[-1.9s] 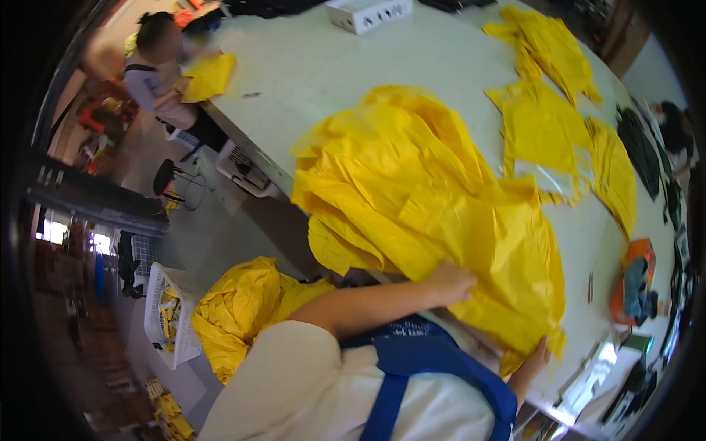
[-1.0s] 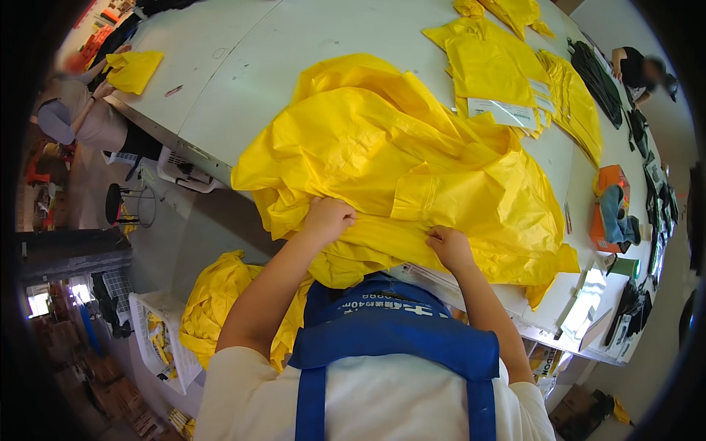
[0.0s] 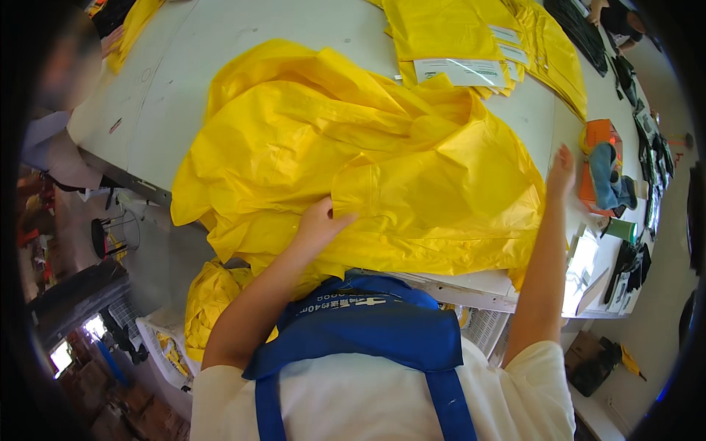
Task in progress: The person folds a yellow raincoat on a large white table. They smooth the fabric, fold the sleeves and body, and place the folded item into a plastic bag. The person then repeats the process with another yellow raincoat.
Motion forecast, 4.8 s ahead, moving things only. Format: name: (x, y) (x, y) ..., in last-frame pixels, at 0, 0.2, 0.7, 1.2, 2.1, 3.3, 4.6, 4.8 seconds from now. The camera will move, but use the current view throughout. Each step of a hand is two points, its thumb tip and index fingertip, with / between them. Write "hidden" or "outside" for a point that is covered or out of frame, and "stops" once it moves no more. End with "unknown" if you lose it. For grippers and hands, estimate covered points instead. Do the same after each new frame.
yellow raincoat: (359, 171) (360, 171) (359, 176) (353, 179) (321, 181) (293, 186) (333, 182) (343, 181)
small metal thread snips: (547, 179) (547, 177) (405, 230) (397, 231) (239, 244) (255, 247) hidden hidden
left hand: (354, 216)/(348, 206) (355, 209)/(358, 197) (350, 197)/(359, 192) (352, 199)/(363, 194) (223, 210)/(227, 205) (226, 251)/(216, 235) (209, 190)/(208, 187) (242, 178)/(234, 172)
right hand: (556, 153)/(561, 145) (542, 180)/(550, 176) (416, 240)/(411, 218) (397, 247)/(405, 224) (250, 239)/(240, 232) (261, 240)/(250, 229) (569, 219)/(559, 215) (573, 206)/(564, 208)

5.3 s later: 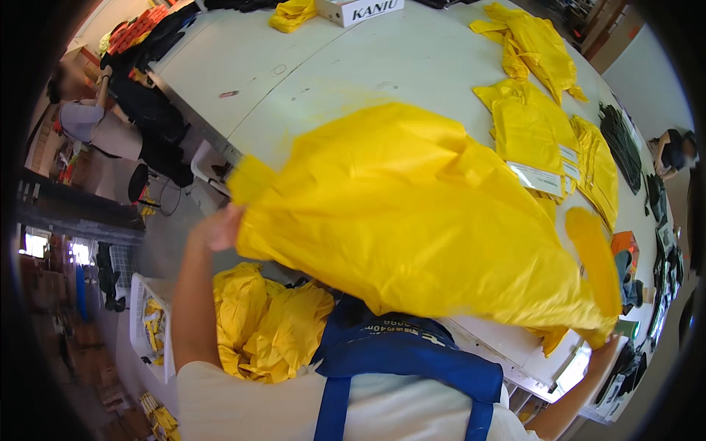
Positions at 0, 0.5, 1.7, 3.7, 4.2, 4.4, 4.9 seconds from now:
yellow raincoat: (419, 220) (444, 230) (377, 216) (450, 187) (470, 210) (465, 195) (474, 196)
left hand: (237, 205)/(261, 205) (341, 238)/(330, 227) (196, 120)/(203, 110) (271, 124)/(263, 111) unknown
right hand: (618, 334)/(612, 324) (590, 333)/(589, 321) (640, 349)/(643, 340) (544, 362)/(548, 361) (488, 332)/(496, 324) (548, 276)/(564, 264) (599, 254)/(606, 246)

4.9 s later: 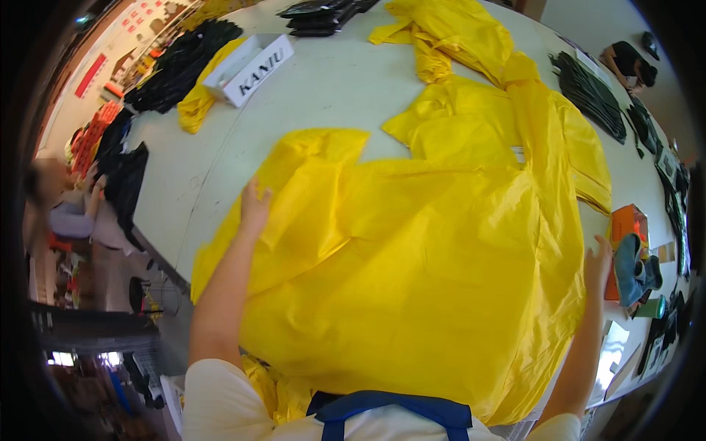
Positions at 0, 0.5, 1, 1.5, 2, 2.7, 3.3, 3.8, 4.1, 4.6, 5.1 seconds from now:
yellow raincoat: (403, 276) (397, 258) (334, 241) (356, 251) (381, 260) (440, 301) (450, 332) (443, 318) (434, 293) (391, 312) (363, 333)
left hand: (271, 195)/(258, 182) (260, 175)/(258, 174) (123, 182)/(121, 172) (254, 182)/(237, 155) unknown
right hand: (594, 252)/(600, 238) (529, 157)/(536, 159) (619, 179)/(613, 176) (560, 180)/(569, 167) (515, 312)/(535, 293) (535, 409)/(544, 404) (473, 440)/(493, 428) (558, 357)/(565, 343) (562, 336)/(560, 334) (442, 362)/(441, 350) (446, 378)/(426, 364)

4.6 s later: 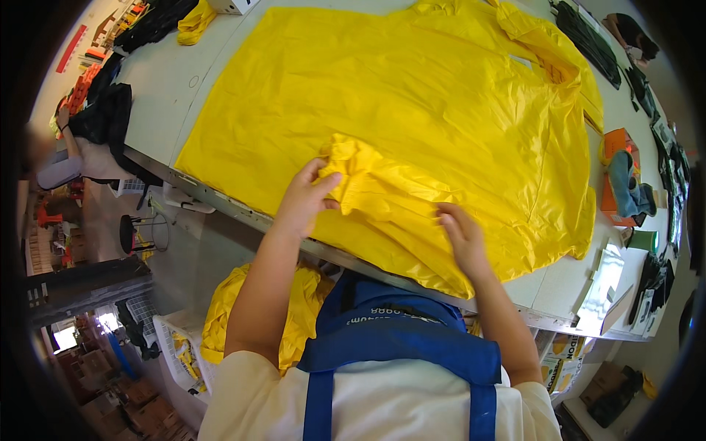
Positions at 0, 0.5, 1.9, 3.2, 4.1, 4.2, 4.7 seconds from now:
yellow raincoat: (397, 149) (372, 145) (391, 147) (385, 155) (369, 155) (367, 152) (394, 146)
left hand: (339, 174)/(338, 170) (399, 203)/(405, 204) (292, 197)/(305, 179) (304, 162)/(291, 152) (244, 187)/(244, 186) (236, 196)/(236, 191) (311, 129)/(302, 109)
right hand: (450, 216)/(448, 205) (465, 200)/(442, 181) (429, 261)/(447, 229) unknown

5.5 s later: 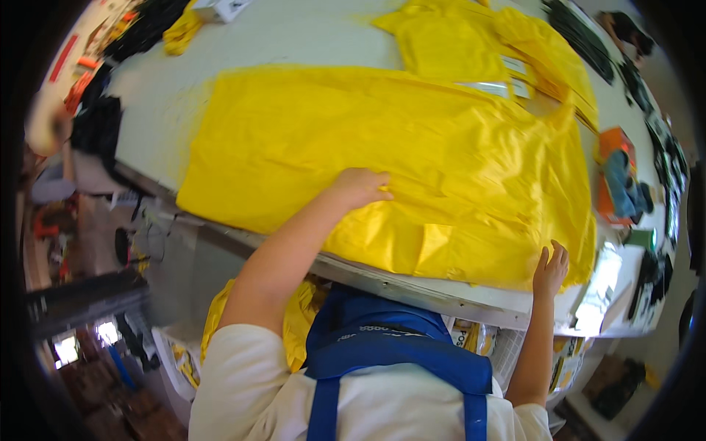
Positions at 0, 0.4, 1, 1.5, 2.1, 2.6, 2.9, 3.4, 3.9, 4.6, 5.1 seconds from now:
yellow raincoat: (386, 176) (370, 173) (398, 183) (422, 189) (487, 173) (452, 180) (456, 185) (456, 167) (398, 163) (415, 184) (420, 180)
left hand: (389, 199)/(379, 187) (296, 180)/(288, 171) (363, 197)/(366, 169) (467, 107)/(460, 85) (529, 104)/(539, 111) (395, 121)/(403, 112) (494, 126)/(487, 118) (409, 102)/(402, 78) (419, 209)/(425, 181) (474, 246)/(482, 235) (405, 173)/(405, 157)
right hand: (537, 251)/(542, 244) (479, 236)/(482, 214) (470, 262)/(473, 239) (575, 103)/(578, 105) (521, 157)/(527, 147) (549, 232)/(562, 221) (565, 218)/(568, 211) (573, 234)/(577, 218) (446, 186)/(447, 170) (490, 227)/(505, 224) (470, 200)/(486, 184)

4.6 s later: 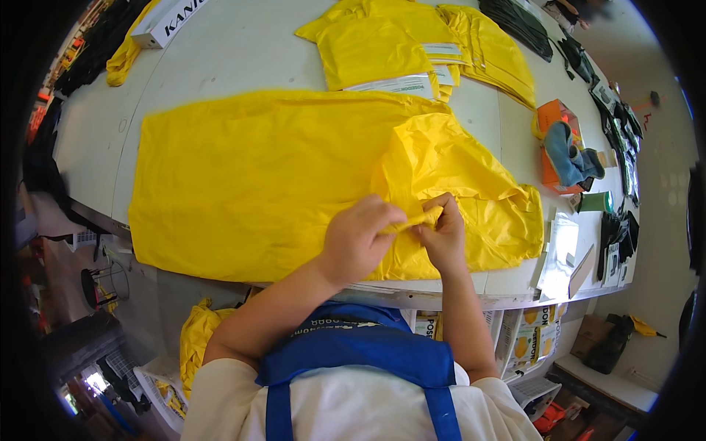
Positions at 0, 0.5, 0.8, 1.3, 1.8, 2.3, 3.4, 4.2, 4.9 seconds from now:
yellow raincoat: (331, 187) (339, 183) (337, 184) (316, 185) (314, 178) (318, 179) (313, 184) (285, 185) (312, 181)
left hand: (398, 238)/(402, 226) (323, 178)/(323, 163) (273, 164)/(280, 139) (259, 158)/(264, 144) (274, 121)/(264, 111) (269, 103)/(269, 88) (280, 210)/(273, 201) (211, 201)/(196, 189) (261, 115)/(261, 104)
right hand: (415, 217)/(431, 212) (393, 194)/(406, 176) (437, 135)/(442, 118) (452, 131)/(454, 123) (450, 118)/(456, 120) (450, 122)/(457, 115) (445, 204)/(450, 195) (400, 215)/(397, 193) (455, 128)/(455, 116)

